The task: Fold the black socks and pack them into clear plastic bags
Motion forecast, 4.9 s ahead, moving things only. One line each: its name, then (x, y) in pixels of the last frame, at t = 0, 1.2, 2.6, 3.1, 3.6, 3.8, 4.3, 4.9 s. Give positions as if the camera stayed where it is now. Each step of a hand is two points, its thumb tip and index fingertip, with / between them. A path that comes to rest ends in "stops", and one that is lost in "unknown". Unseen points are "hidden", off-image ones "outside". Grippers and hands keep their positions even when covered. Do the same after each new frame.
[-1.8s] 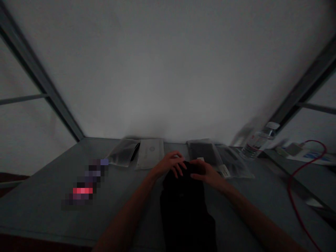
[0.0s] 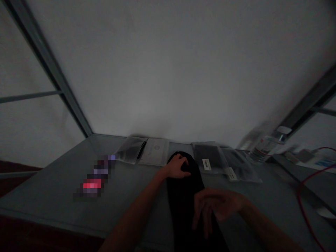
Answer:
black sock: (187, 197) (188, 201) (192, 200) (193, 202) (193, 202) (186, 203) (187, 203) (183, 200)
left hand: (189, 176)/(188, 165) (191, 157)/(190, 155) (169, 153)/(175, 148) (181, 155)/(180, 151) (164, 189)/(176, 179) (155, 188)/(164, 181) (172, 193)/(162, 179) (156, 194)/(159, 178)
right hand: (222, 222)/(199, 220) (204, 203)/(195, 175) (189, 162)/(187, 153) (189, 162)/(188, 155) (189, 163)/(188, 156) (189, 163)/(188, 156) (193, 163)/(192, 155) (198, 180)/(203, 169)

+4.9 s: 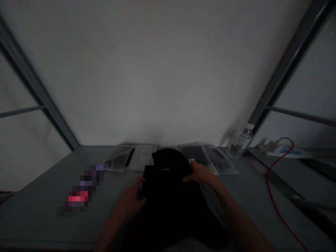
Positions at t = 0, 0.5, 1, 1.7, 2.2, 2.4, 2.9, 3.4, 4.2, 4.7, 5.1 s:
black sock: (171, 201) (180, 201) (180, 201) (177, 196) (175, 197) (176, 197) (178, 196) (176, 198) (177, 194) (177, 199) (175, 199)
left hand: (144, 199)/(148, 183) (166, 195)/(170, 175) (167, 205)/(169, 187) (175, 209)/(175, 191) (169, 204)/(173, 189) (170, 193)/(176, 183) (176, 223)/(183, 221) (178, 233)/(185, 209) (184, 225)/(190, 212) (166, 152)/(170, 144) (169, 150)/(168, 150)
right hand: (185, 179)/(189, 169) (182, 175)/(186, 173) (182, 176)/(186, 174) (174, 184)/(175, 173) (179, 193)/(168, 179) (178, 191)/(168, 180) (177, 171)/(180, 159) (173, 179)/(169, 167) (171, 169)/(172, 163) (171, 172)/(169, 163) (170, 175)/(169, 166)

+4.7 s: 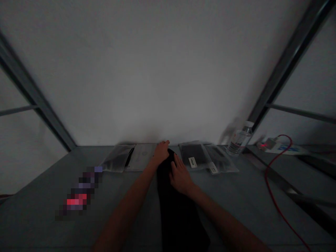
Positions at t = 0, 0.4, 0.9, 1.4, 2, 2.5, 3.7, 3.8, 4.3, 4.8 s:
black sock: (177, 200) (175, 200) (176, 201) (177, 200) (179, 204) (181, 206) (177, 197) (176, 195) (174, 194) (176, 212)
left hand: (166, 152)/(170, 144) (169, 150)/(168, 150) (161, 155)/(162, 151) (168, 155)/(168, 155) (167, 159)/(169, 157) (170, 160)/(171, 157) (167, 199)/(166, 214) (166, 194)/(166, 204) (157, 198)/(167, 186) (161, 246)/(173, 231)
right hand: (172, 172)/(169, 164) (170, 175)/(169, 166) (169, 173)/(169, 161) (168, 172)/(168, 164) (178, 169)/(171, 165) (177, 174)/(173, 172) (191, 195)/(190, 181) (185, 195)/(188, 177) (182, 223)/(179, 194) (198, 249)/(183, 232)

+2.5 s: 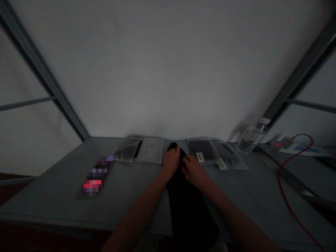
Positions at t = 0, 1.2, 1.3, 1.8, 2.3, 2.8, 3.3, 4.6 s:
black sock: (187, 197) (185, 188) (184, 186) (182, 185) (184, 201) (186, 197) (191, 199) (194, 169)
clear plastic bag with logo: (150, 150) (150, 150) (150, 150) (150, 150) (150, 150) (150, 150) (150, 150) (165, 154)
left hand: (177, 154)/(179, 150) (175, 189)/(173, 203) (174, 185)/(173, 194) (165, 188)/(174, 177) (169, 230)/(181, 218) (175, 191)/(169, 187) (183, 187)/(178, 180) (175, 155)/(174, 159)
right hand: (184, 167)/(180, 165) (200, 187)/(199, 174) (192, 186)/(196, 170) (189, 212)/(187, 186) (204, 236)/(190, 220) (195, 187)/(200, 184) (189, 186)/(191, 169) (193, 165)/(193, 161)

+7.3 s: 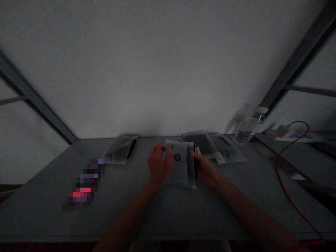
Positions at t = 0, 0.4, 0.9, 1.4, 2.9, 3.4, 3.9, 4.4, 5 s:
black sock: (184, 163) (182, 167) (180, 165) (177, 164) hidden hidden hidden hidden hidden
clear plastic bag with logo: (179, 163) (180, 168) (181, 164) (178, 164) (171, 149) (173, 145) (170, 145) stops
plain clear plastic bag: (120, 149) (120, 149) (120, 149) (120, 149) (120, 149) (125, 147) (153, 142) (167, 146) (168, 146)
black sock: (124, 149) (124, 149) (124, 149) (124, 149) (128, 146) (130, 146) (156, 142) (169, 148) (172, 148)
left hand: (170, 148)/(167, 151) (180, 154)/(173, 150) (181, 156)/(174, 149) (176, 154)/(167, 149) (135, 147)/(126, 139) (136, 150)/(121, 142) (155, 145)/(148, 135) (166, 153)/(158, 142) (167, 153)/(158, 143)
right hand: (188, 151)/(181, 155) (186, 153)/(177, 156) (187, 153)/(179, 157) (194, 146)/(182, 151) (179, 159)/(169, 150) (178, 158)/(174, 147) (174, 155)/(171, 148) (178, 154)/(178, 144) (174, 156)/(180, 144)

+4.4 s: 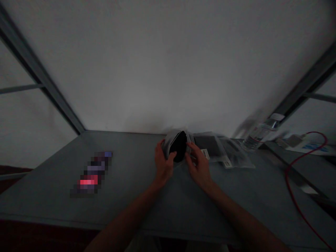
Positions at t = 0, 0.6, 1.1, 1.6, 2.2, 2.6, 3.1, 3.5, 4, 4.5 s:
plain clear plastic bag: (175, 144) (177, 144) (177, 144) (184, 146) (179, 156) (176, 155) (146, 142) (142, 145) stops
black sock: (178, 146) (180, 147) (180, 148) (187, 149) (184, 155) (184, 155) (190, 150) (187, 155) (194, 166) (192, 196)
left hand: (172, 151)/(166, 140) (173, 152)/(165, 141) (173, 152)/(165, 139) (187, 158)/(180, 143) (169, 143)/(166, 144) (162, 144)/(164, 147) (137, 134)/(130, 130) (168, 144)/(164, 137) (203, 188)/(191, 152) (164, 187)/(166, 179)
right hand: (186, 154)/(186, 143) (181, 156)/(187, 144) (184, 151)/(180, 151) (188, 149)/(185, 148) (181, 158)/(180, 154) (183, 154)/(183, 152) (192, 148)/(189, 145) (187, 153)/(187, 149) (200, 150)/(188, 153) (203, 191)/(202, 179)

